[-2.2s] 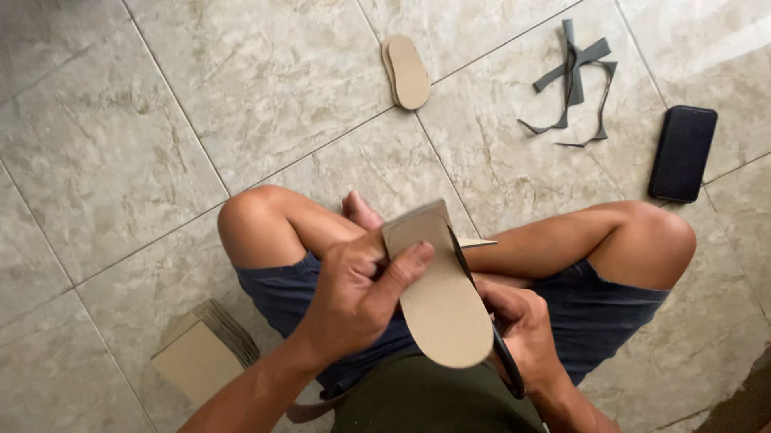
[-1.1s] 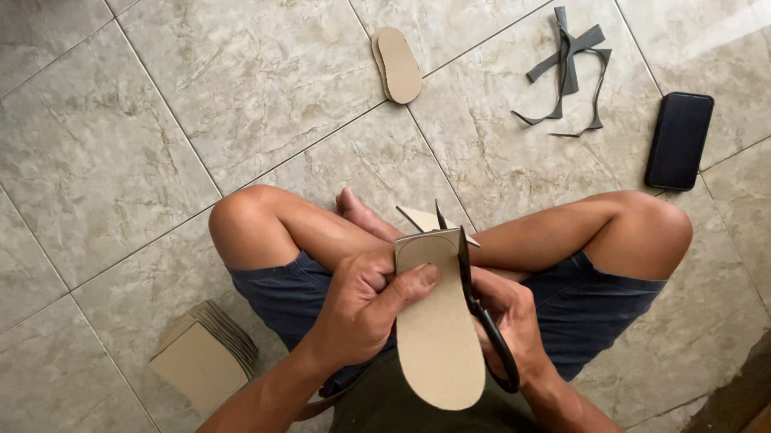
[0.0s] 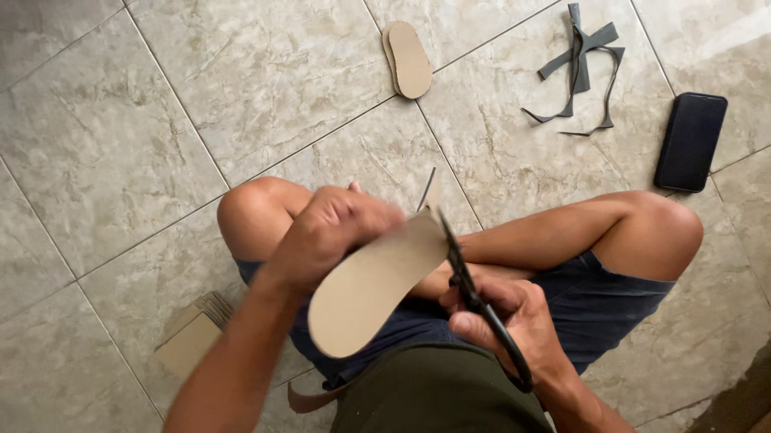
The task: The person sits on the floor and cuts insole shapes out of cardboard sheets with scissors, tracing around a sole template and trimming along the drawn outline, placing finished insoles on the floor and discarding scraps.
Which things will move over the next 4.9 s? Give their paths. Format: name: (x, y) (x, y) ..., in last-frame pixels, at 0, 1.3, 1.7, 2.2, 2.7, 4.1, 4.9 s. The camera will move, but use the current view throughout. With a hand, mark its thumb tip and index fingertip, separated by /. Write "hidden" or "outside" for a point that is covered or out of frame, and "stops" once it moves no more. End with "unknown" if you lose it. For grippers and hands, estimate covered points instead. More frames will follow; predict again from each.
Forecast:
black scissors: (467, 289) (470, 280) (467, 282) (464, 286) (495, 271) (558, 238) (518, 245)
tan cardboard insole with grey back: (376, 284) (377, 253) (370, 244) (374, 241) (390, 234) (448, 234) (411, 55)
left hand: (396, 220)/(408, 239) (408, 244)/(414, 254) (406, 247)/(402, 264) (408, 256)/(396, 271) (420, 228)/(423, 209) (437, 236)/(447, 224) (454, 192)/(453, 173)
right hand: (449, 325)/(450, 305) (462, 314)/(446, 285) (466, 323)/(448, 297) (464, 329)/(442, 289) (477, 316)/(470, 298) (537, 245)/(523, 253) (499, 255)/(498, 268)

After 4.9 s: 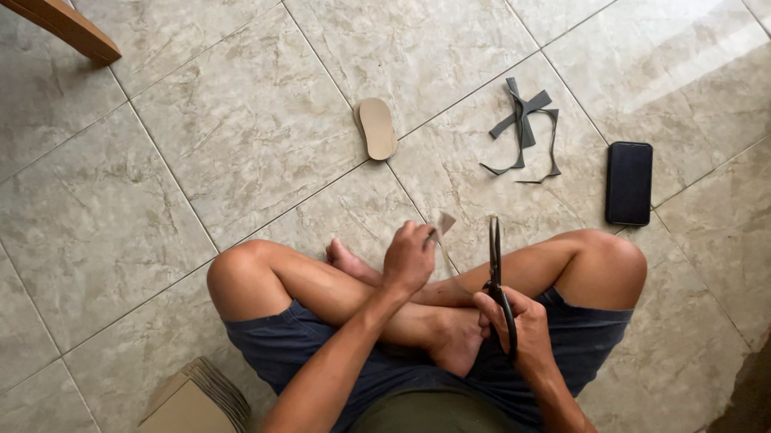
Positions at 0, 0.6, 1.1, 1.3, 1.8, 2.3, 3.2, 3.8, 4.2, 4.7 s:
black scissors: (495, 286) (467, 321) (464, 323) (461, 324) (458, 329) (453, 333) (456, 322) (448, 323) stops
tan cardboard insole piece with traced outline: (438, 229) (407, 293) (413, 318) (414, 322) (410, 337) (395, 347) (350, 326) (350, 310) (350, 304) (347, 287)
left hand: (432, 240)/(429, 222) (400, 255)/(405, 256) (407, 280)/(416, 277) (407, 283)/(417, 281) (407, 294)/(416, 291) (406, 302)/(413, 308) (386, 270)/(398, 264) (399, 299)/(393, 267) (402, 299)/(403, 317) (395, 295)/(394, 307)
right hand: (479, 297)/(480, 310) (437, 332)/(430, 302) (436, 334)/(431, 314) (436, 336)/(437, 326) (437, 342)/(435, 324) (437, 350)/(432, 331) (446, 368)/(443, 350) (439, 357)/(423, 320) (446, 361)/(428, 323) (449, 361)/(434, 336)

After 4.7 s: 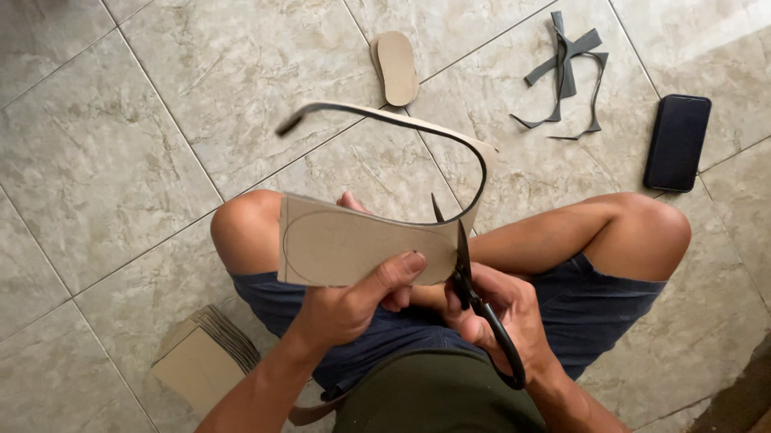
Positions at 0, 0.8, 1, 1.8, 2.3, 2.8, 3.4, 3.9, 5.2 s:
black scissors: (467, 292) (469, 301) (465, 301) (476, 316) (479, 298) (474, 300) (468, 302) (467, 305) (467, 290)
tan cardboard insole piece with traced outline: (366, 248) (377, 218) (384, 231) (412, 262) (432, 285) (438, 302) (417, 320) (406, 329) (376, 275)
left hand: (412, 256)/(410, 269) (390, 231)/(391, 244) (391, 237)/(397, 250) (417, 264)/(420, 286) (417, 257)/(424, 251) (422, 274)/(439, 259) (422, 278)/(435, 290) (417, 284)/(429, 296) (406, 263)/(414, 252)
right hand: (466, 327)/(448, 298) (461, 343)/(452, 318) (464, 339)/(445, 306) (450, 334)/(445, 300) (455, 325)/(450, 295) (460, 313)/(448, 296) (445, 323)/(442, 302) (450, 330)/(448, 311) (462, 327)/(449, 301)

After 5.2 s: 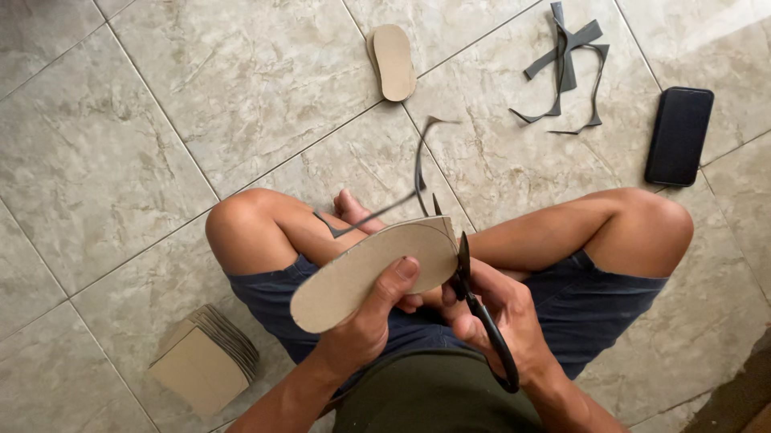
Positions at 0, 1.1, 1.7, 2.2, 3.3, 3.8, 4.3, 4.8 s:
black scissors: (466, 289) (458, 300) (455, 297) (474, 299) (506, 241) (486, 283) (508, 246) (461, 181)
tan cardboard insole piece with traced outline: (375, 274) (363, 268) (361, 258) (365, 255) (448, 244) (444, 269) (440, 241) (394, 65)
left hand: (405, 262)/(412, 251) (397, 275)/(399, 279) (390, 272)/(385, 274) (389, 274)/(391, 283) (430, 250)/(445, 228) (431, 246)/(439, 239) (421, 220)/(429, 210) (425, 218)/(419, 191)
right hand: (462, 327)/(449, 299) (457, 341)/(448, 316) (464, 359)/(468, 331) (464, 340)/(478, 331) (480, 275)/(461, 265) (469, 298)/(476, 267) (469, 272)/(471, 265) (437, 188)/(449, 195)

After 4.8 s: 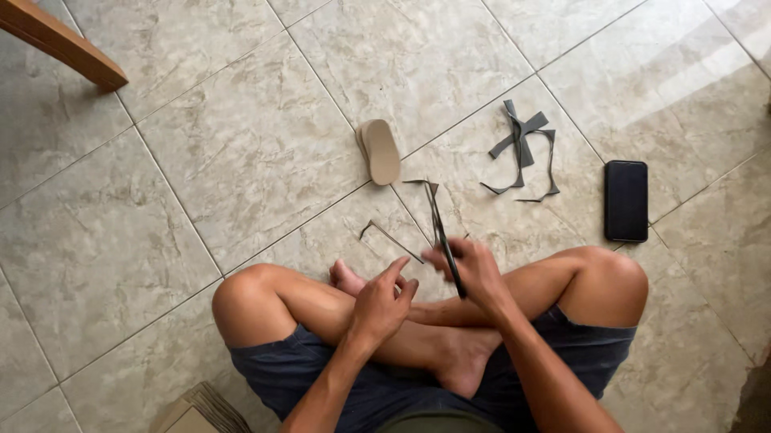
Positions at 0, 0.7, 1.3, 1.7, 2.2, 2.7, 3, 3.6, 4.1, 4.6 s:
black scissors: (445, 247) (500, 335) (497, 329) stops
black smartphone: (625, 201) (625, 201) (621, 199) (661, 241) (715, 356) (659, 311) (664, 312) (651, 315) (677, 319) (649, 320)
thin cardboard offcut strip: (434, 223) (557, 161) (554, 178) stops
left hand: (415, 281)/(408, 256) (504, 187)/(507, 129) (375, 326)/(375, 306) (370, 315)/(374, 299) (370, 294)/(376, 279) (371, 294)/(376, 277) (374, 295)/(379, 279) (367, 299)/(370, 283) (372, 301)/(376, 284) (368, 302)/(369, 284)
right hand: (424, 253)/(436, 258) (484, 373)/(504, 350) (578, 203)/(637, 194) (659, 229)/(643, 222) outside/(699, 325) (696, 326)/(628, 275) (707, 328)/(632, 279) (609, 324)/(642, 295) (707, 310)/(661, 286) (648, 298)/(658, 307)

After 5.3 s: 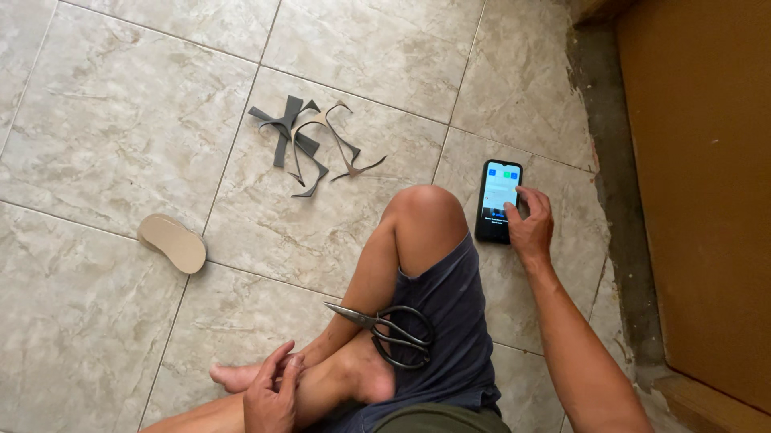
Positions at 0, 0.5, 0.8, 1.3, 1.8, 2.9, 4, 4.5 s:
black scissors: (372, 322) (372, 322) (372, 322) (372, 322) (408, 277) (290, 327) (258, 420) (298, 384)
square cardboard sheet with two traced soles: hidden hidden hidden hidden hidden (274, 342) (184, 332) (198, 332)
left hand: (297, 357)/(292, 339) (300, 357)/(293, 339) (302, 356)/(295, 338) (291, 360)/(288, 339) outside (240, 397)/(242, 376) (233, 375)/(267, 380) (248, 376)/(280, 391)
right hand: (502, 193)/(514, 174) (500, 173)/(530, 155) (488, 170)/(532, 149) (485, 205)/(497, 191) (442, 270)/(425, 246) (337, 315)/(342, 313) (321, 401)/(309, 351) (349, 387)/(352, 357)

